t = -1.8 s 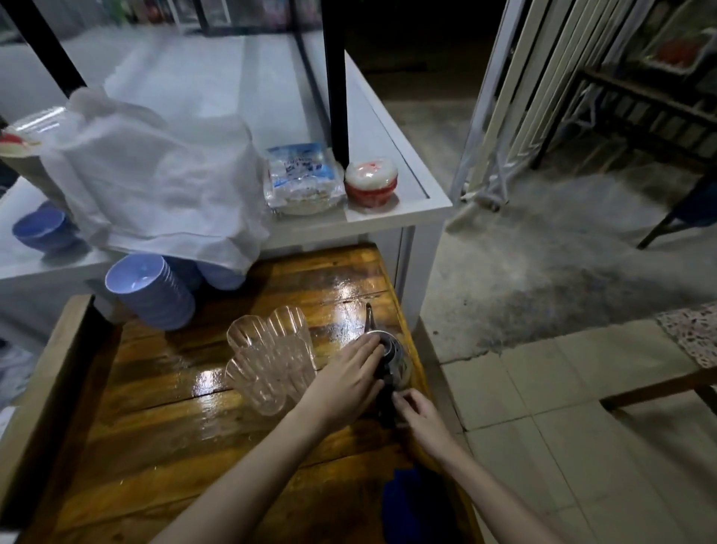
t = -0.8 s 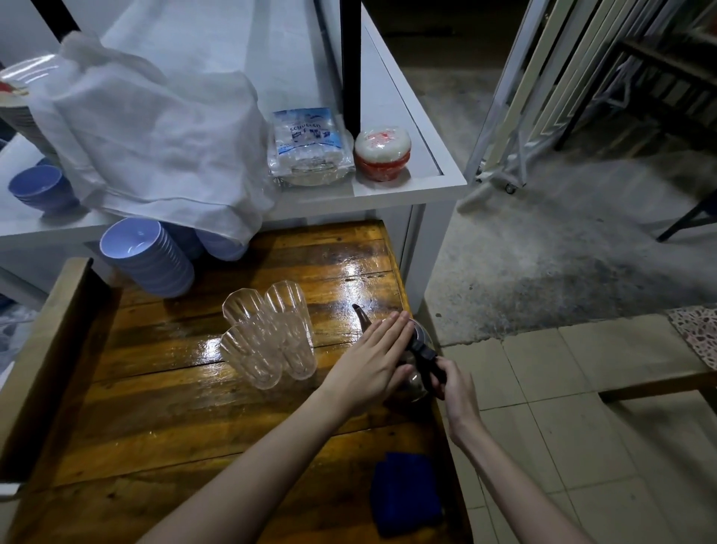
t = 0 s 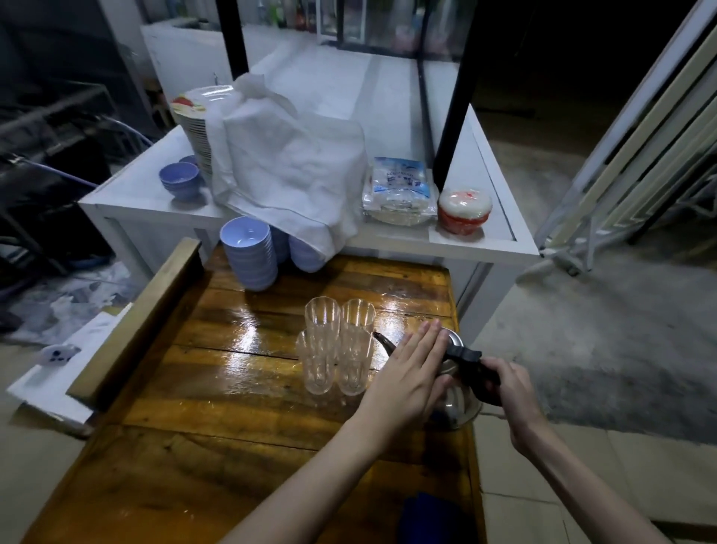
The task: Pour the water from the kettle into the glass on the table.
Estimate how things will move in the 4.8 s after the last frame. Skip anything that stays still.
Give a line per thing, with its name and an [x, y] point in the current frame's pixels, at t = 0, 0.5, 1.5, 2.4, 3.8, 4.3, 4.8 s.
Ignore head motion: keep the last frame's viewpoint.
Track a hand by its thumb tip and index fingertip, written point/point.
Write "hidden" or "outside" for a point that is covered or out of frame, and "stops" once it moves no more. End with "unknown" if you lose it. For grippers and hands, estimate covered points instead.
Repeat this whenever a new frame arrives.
stainless steel kettle with black handle: [454, 381] [451, 383] [461, 374] [461, 374] [463, 372] stops
left hand: [449, 372]/[444, 328] [437, 368]/[430, 322] [438, 358]/[429, 315] [434, 359]/[426, 316] [435, 355]/[425, 312] stops
right hand: [482, 359]/[466, 369] [472, 347]/[461, 363] [473, 330]/[470, 354] [468, 327]/[472, 358] [468, 318]/[470, 350] [472, 313]/[475, 344] [475, 318]/[480, 348]

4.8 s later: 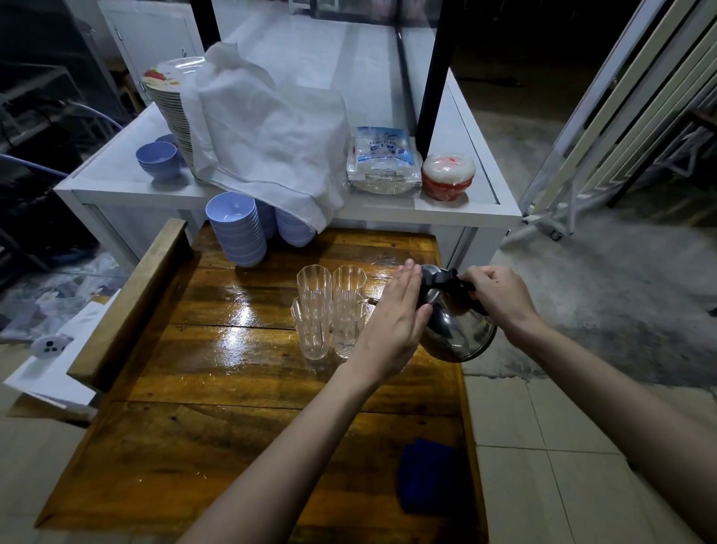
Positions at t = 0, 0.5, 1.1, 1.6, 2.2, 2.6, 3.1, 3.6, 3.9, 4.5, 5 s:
stainless steel kettle with black handle: [454, 317] [447, 328] [420, 301] [413, 295] [410, 292] [409, 290] [411, 288] [410, 287] [412, 287] [414, 289] [430, 303]
left hand: [427, 303]/[415, 264] [429, 307]/[424, 268] [393, 289]/[381, 250] [381, 287]/[367, 250] [377, 287]/[361, 251] [377, 287]/[360, 250] [377, 285]/[360, 248] [376, 283]/[359, 247] [379, 283]/[362, 248] [382, 284]/[366, 247] [415, 281]/[401, 245]
right hand: [460, 270]/[466, 299] [470, 285]/[464, 309] [428, 252]/[432, 282] [413, 245]/[420, 274] [406, 243]/[409, 271] [405, 241]/[410, 269] [407, 237]/[418, 266] [406, 236]/[413, 265] [408, 235]/[415, 264] [411, 240]/[422, 269] [448, 255]/[444, 275]

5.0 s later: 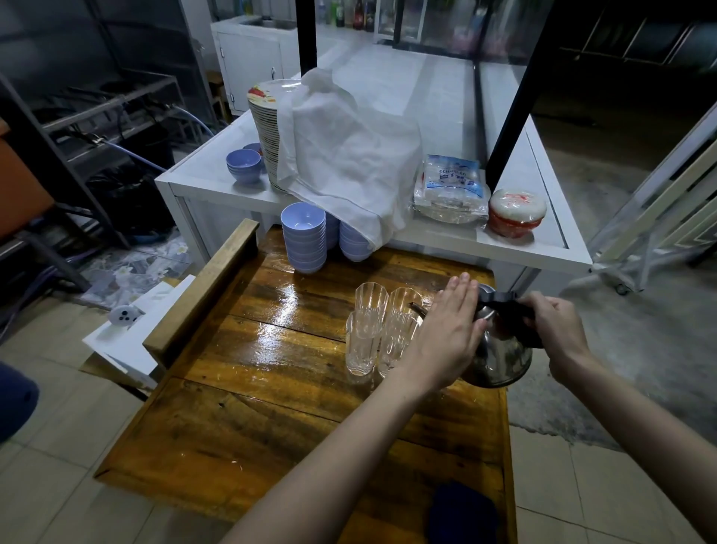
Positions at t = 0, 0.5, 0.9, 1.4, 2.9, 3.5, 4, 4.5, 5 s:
stainless steel kettle with black handle: [493, 342] [511, 319] [509, 307] [507, 301] [507, 297] [510, 294] [516, 288] [509, 315] [483, 289]
left hand: [483, 317]/[471, 279] [487, 300]/[475, 264] [480, 294]/[467, 260] [475, 289]/[461, 257] [474, 288]/[458, 255] [476, 286]/[460, 253] [479, 281]/[462, 247] [487, 290]/[479, 256] [453, 275]/[441, 241]
right hand: [519, 296]/[512, 316] [522, 269]/[519, 297] [515, 260]/[514, 284] [507, 253]/[505, 275] [503, 244]/[507, 271] [505, 240]/[510, 267] [509, 233]/[514, 262] [527, 268]/[524, 296] [488, 240]/[483, 264]

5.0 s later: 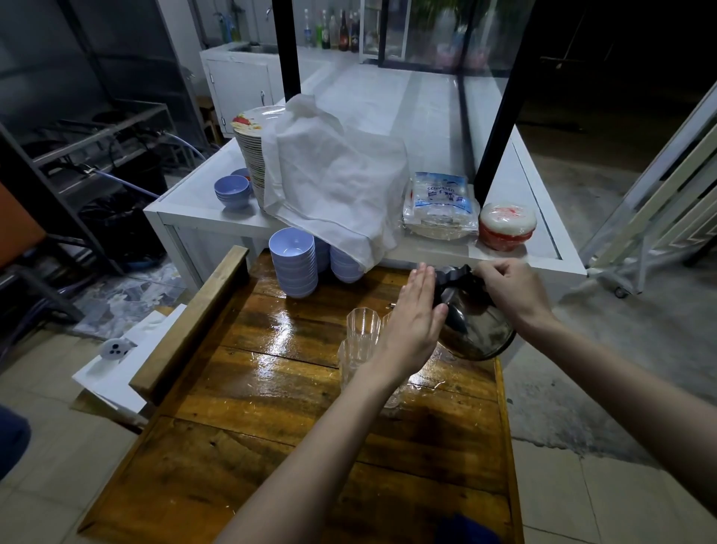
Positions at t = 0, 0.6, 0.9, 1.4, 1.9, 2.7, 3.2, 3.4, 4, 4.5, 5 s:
stainless steel kettle with black handle: [474, 315] [457, 301] [457, 300] [450, 291] [444, 285] [436, 286] [431, 282] [431, 282] [431, 285] [453, 314] [477, 362]
left hand: [442, 303]/[429, 267] [424, 296]/[405, 263] [422, 296]/[402, 263] [417, 293]/[393, 262] [412, 290]/[385, 261] [405, 294]/[377, 266] [402, 293]/[372, 264] [401, 293]/[371, 264] [400, 294]/[370, 265] [428, 298]/[415, 263] [477, 346]/[475, 313]
right hand: [476, 264]/[473, 288] [447, 248]/[447, 270] [443, 246]/[446, 269] [430, 239]/[438, 260] [419, 235]/[428, 253] [405, 240]/[420, 257] [400, 238]/[420, 254] [398, 238]/[420, 255] [400, 239]/[422, 257] [459, 262]/[463, 289] [508, 340]/[496, 353]

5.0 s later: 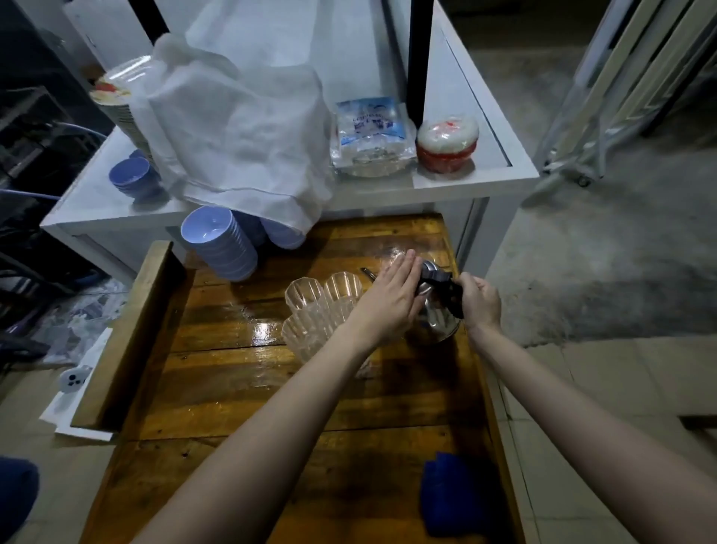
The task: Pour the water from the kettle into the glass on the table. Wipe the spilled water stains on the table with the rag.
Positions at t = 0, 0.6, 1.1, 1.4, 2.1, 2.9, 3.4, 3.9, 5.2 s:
blue rag: [454, 495] [454, 495] [454, 495] [447, 500] [363, 488] [269, 477] [358, 531] [256, 533] [141, 519]
left hand: [424, 292]/[418, 255] [442, 315]/[435, 277] [413, 392]/[420, 355] [327, 485]/[328, 446] [170, 480]/[165, 447] [138, 480]/[136, 452] [138, 480]/[135, 451] [137, 480]/[135, 452] [130, 481]/[133, 451]
right hand: [458, 276]/[448, 293] [469, 303]/[455, 315] [466, 395]/[466, 388] [435, 500]/[454, 457] [357, 467]/[410, 439] [276, 472]/[290, 428] [361, 531]/[384, 478] [264, 534]/[290, 483] [154, 528]/[156, 493]

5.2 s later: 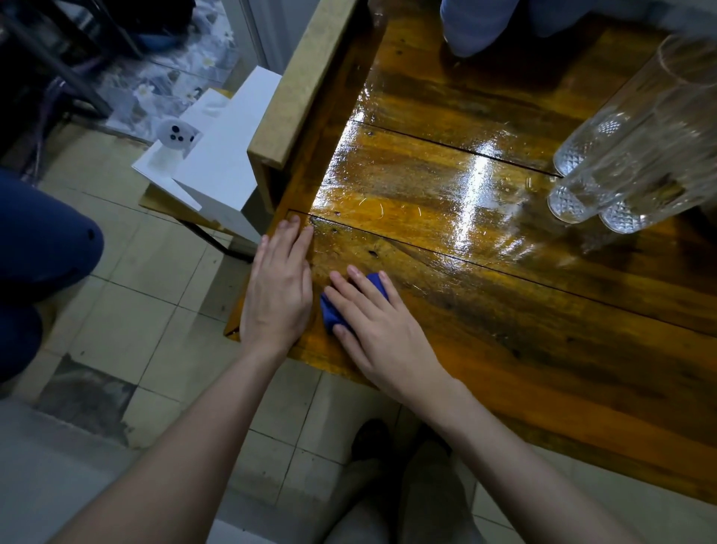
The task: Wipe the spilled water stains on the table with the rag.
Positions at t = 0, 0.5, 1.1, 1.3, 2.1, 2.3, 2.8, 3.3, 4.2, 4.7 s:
blue rag: [355, 305] [424, 347] [458, 245] [383, 267] [545, 308] [492, 263] [407, 323] [477, 236] [451, 254] [329, 190]
left hand: [304, 258]/[305, 224] [305, 258]/[306, 224] [303, 259]/[304, 224] [301, 259]/[305, 224] [303, 261]/[304, 224] [303, 262]/[305, 224] [302, 259]/[304, 221] [304, 258]/[305, 223] [295, 231]/[304, 205] [289, 227]/[294, 196]
right hand: [337, 322]/[332, 285] [407, 364]/[412, 316] [426, 251]/[448, 216] [352, 283]/[370, 240] [519, 304]/[548, 267] [453, 262]/[482, 226] [383, 342]/[392, 291] [450, 237]/[470, 198] [430, 270]/[433, 228] [305, 204]/[314, 171]

